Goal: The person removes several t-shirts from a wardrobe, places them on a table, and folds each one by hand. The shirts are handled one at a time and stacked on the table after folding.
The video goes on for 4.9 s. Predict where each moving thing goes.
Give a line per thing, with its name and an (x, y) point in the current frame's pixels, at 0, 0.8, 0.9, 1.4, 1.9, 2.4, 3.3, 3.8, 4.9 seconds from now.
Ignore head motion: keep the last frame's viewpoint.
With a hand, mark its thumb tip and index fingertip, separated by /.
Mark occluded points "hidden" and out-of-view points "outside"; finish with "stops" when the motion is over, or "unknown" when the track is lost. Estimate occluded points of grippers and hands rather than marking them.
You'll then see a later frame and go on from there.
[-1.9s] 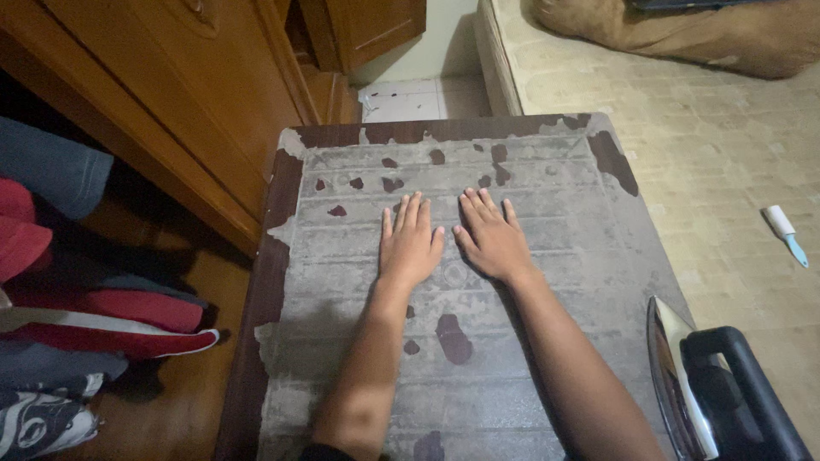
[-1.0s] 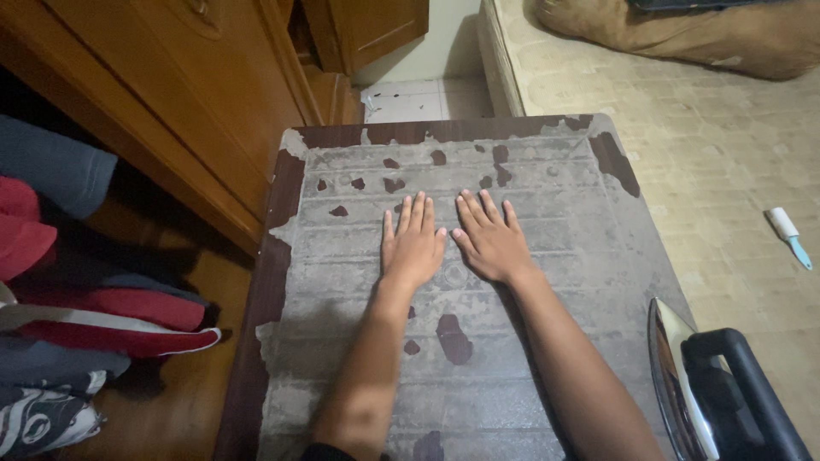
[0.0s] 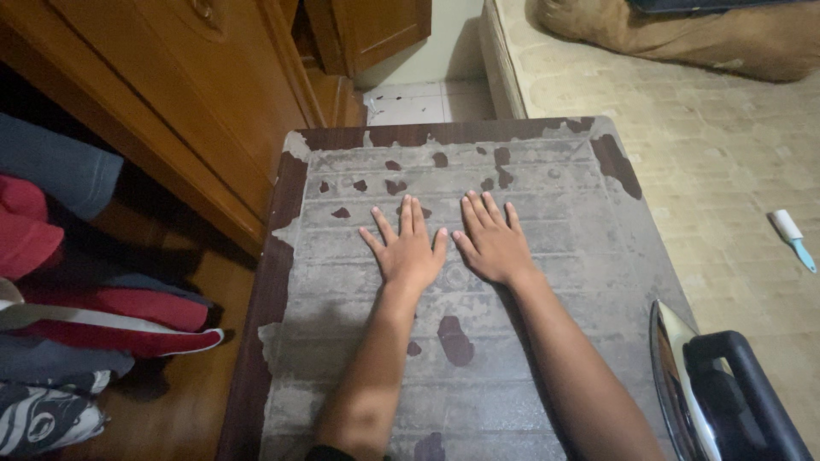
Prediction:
black and white patterned t-shirt: (46, 415) (46, 415) (46, 415) (46, 415) (46, 415) (46, 415) (46, 415) (46, 415) outside
left hand: (442, 231)/(410, 197) (442, 230)/(406, 199) (439, 230)/(405, 199) (428, 233)/(409, 203) (374, 280)/(362, 250) (205, 329)/(203, 317) outside outside outside
right hand: (458, 233)/(468, 198) (457, 235)/(454, 207) (459, 234)/(451, 212) (447, 233)/(444, 226) (414, 249)/(415, 238) (314, 278)/(308, 261) outside unknown

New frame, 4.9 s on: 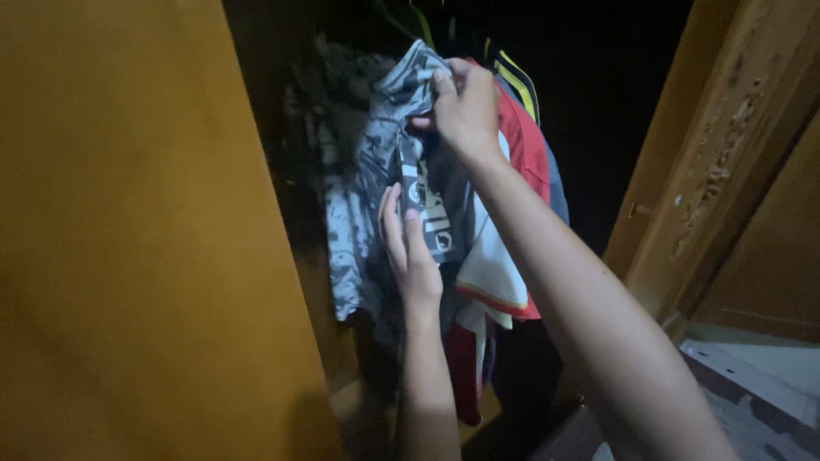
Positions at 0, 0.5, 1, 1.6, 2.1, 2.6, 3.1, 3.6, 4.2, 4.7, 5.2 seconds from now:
black and white patterned t-shirt: (391, 179) (462, 159) (798, 356) outside outside outside outside outside outside outside outside
black plastic hanger: hidden (684, 43) outside outside outside outside outside outside outside outside outside
left hand: (408, 212)/(398, 187) (453, 233)/(406, 197) (680, 391)/(640, 342) outside outside outside outside outside outside outside (648, 459)/outside
right hand: (435, 69)/(421, 68) (703, 114)/(669, 102) outside outside outside outside outside outside outside outside outside

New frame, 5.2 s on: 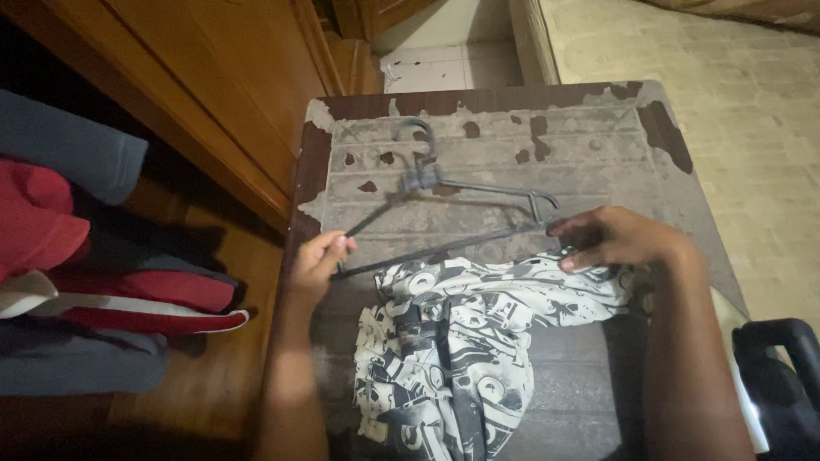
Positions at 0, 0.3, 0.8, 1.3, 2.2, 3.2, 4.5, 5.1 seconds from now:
black and white patterned t-shirt: (461, 339) (426, 405) stops
black plastic hanger: (433, 211) (408, 205) (401, 172) (385, 133) (375, 136) stops
gray t-shirt with lettering: (79, 359) (79, 359) (79, 359) (79, 359) (79, 359) (79, 359) (79, 359) outside
left hand: (342, 241)/(354, 250) (317, 236)/(331, 249) (336, 206)/(315, 182) (350, 185)/(318, 156) (341, 186)/(316, 162) (114, 271)/(125, 287) outside outside
right hand: (559, 273)/(548, 232) (518, 241)/(508, 178) (492, 193)/(493, 157) (458, 163)/(461, 136) (451, 163)/(457, 131) (264, 187)/(244, 150) outside outside

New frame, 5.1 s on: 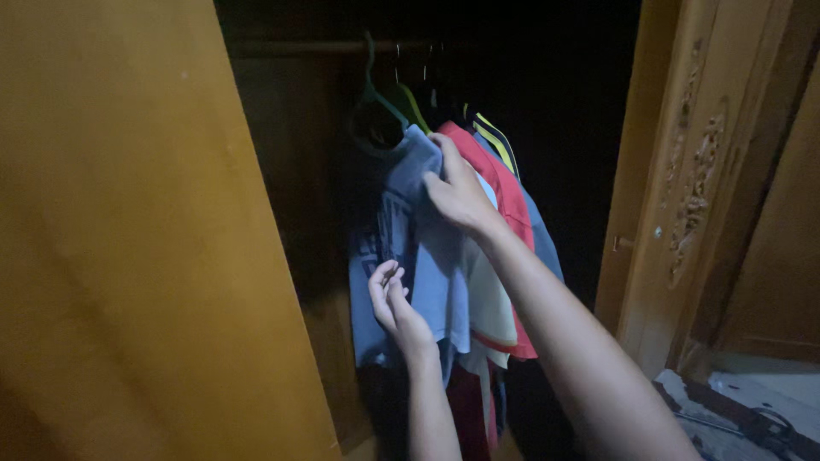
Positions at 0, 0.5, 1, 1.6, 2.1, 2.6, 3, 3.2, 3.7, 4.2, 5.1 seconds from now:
gray t-shirt with lettering: (410, 243) (414, 229) (501, 246) outside outside outside outside outside outside outside outside
light blue plastic hanger: (372, 102) (391, 71) (665, 97) outside outside outside outside outside outside outside outside
left hand: (391, 278)/(394, 261) (389, 281)/(394, 267) (441, 296)/(394, 283) outside outside outside outside outside outside outside outside
right hand: (429, 175)/(431, 140) (453, 130)/(441, 133) (724, 185)/(703, 175) outside outside outside outside outside outside outside outside

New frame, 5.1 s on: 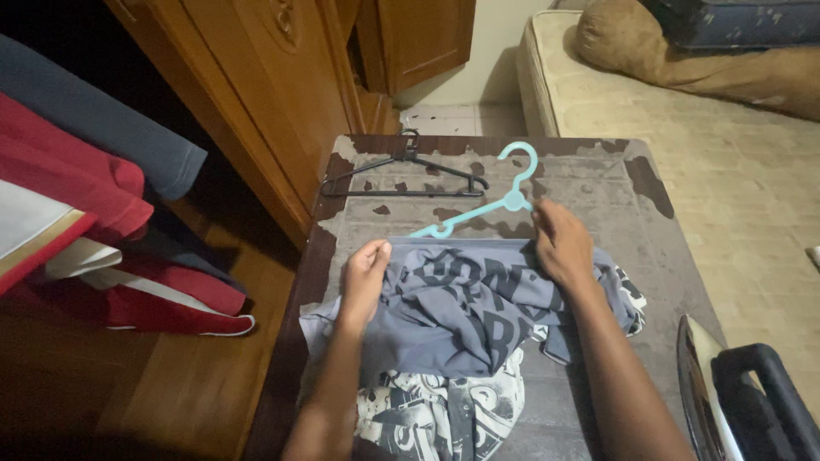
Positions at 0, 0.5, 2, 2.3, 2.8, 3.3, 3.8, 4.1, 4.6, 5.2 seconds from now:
light blue plastic hanger: (515, 207) (516, 209) (516, 211) (513, 211) (502, 213) (448, 217) (422, 210) (417, 195) (419, 196) (407, 159)
left hand: (388, 243)/(397, 238) (405, 277)/(407, 246) (415, 268)/(403, 255) (412, 270)/(409, 254) (388, 254)/(389, 248) (353, 245)/(363, 246) (331, 240)/(339, 243) (334, 239)/(343, 241) (331, 220)/(340, 224) (345, 194)/(330, 169)
right hand: (539, 219)/(537, 211) (537, 221)/(538, 211) (538, 227)/(539, 214) (538, 233)/(534, 212) (529, 228)/(524, 208) (520, 240)/(532, 217) (527, 244)/(545, 234) (518, 249)/(518, 239) (504, 231)/(505, 192) (478, 192)/(484, 165)

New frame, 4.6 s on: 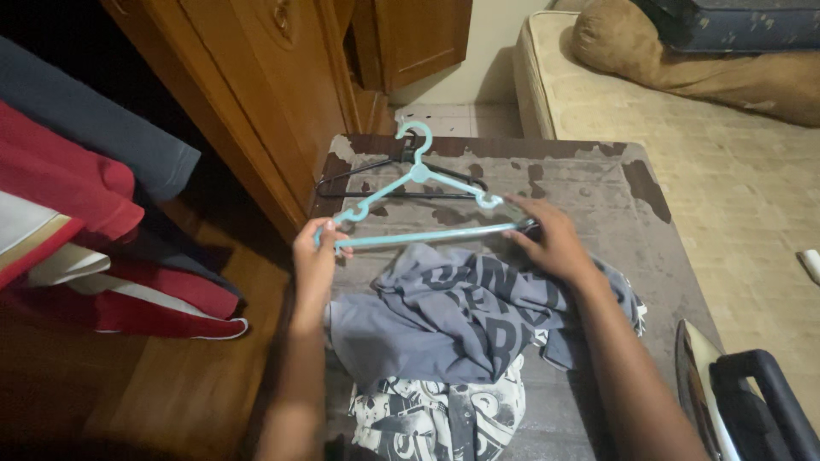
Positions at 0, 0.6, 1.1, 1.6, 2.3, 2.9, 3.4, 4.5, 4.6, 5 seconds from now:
light blue plastic hanger: (422, 199) (409, 159) (406, 165) (399, 183) (399, 183) (399, 183) (399, 183) (399, 183) (399, 183) hidden
red and white jersey: (79, 275) (79, 275) (79, 275) (79, 275) (79, 275) (79, 275) outside (110, 158) (177, 146) (382, 211)
lime green hanger: hidden hidden hidden hidden hidden hidden hidden outside outside (364, 26)
left hand: (330, 220)/(339, 224) (344, 193)/(329, 167) (338, 197)/(331, 172) (337, 216)/(341, 195) outside outside outside outside outside (295, 255)/(308, 235)
right hand: (507, 236)/(508, 196) (480, 194)/(487, 167) (471, 196)/(479, 172) (458, 195)/(461, 178) (232, 212)/(222, 183) outside outside (220, 24)/(221, 10) (313, 30)/(309, 17) (512, 152)/(493, 138)

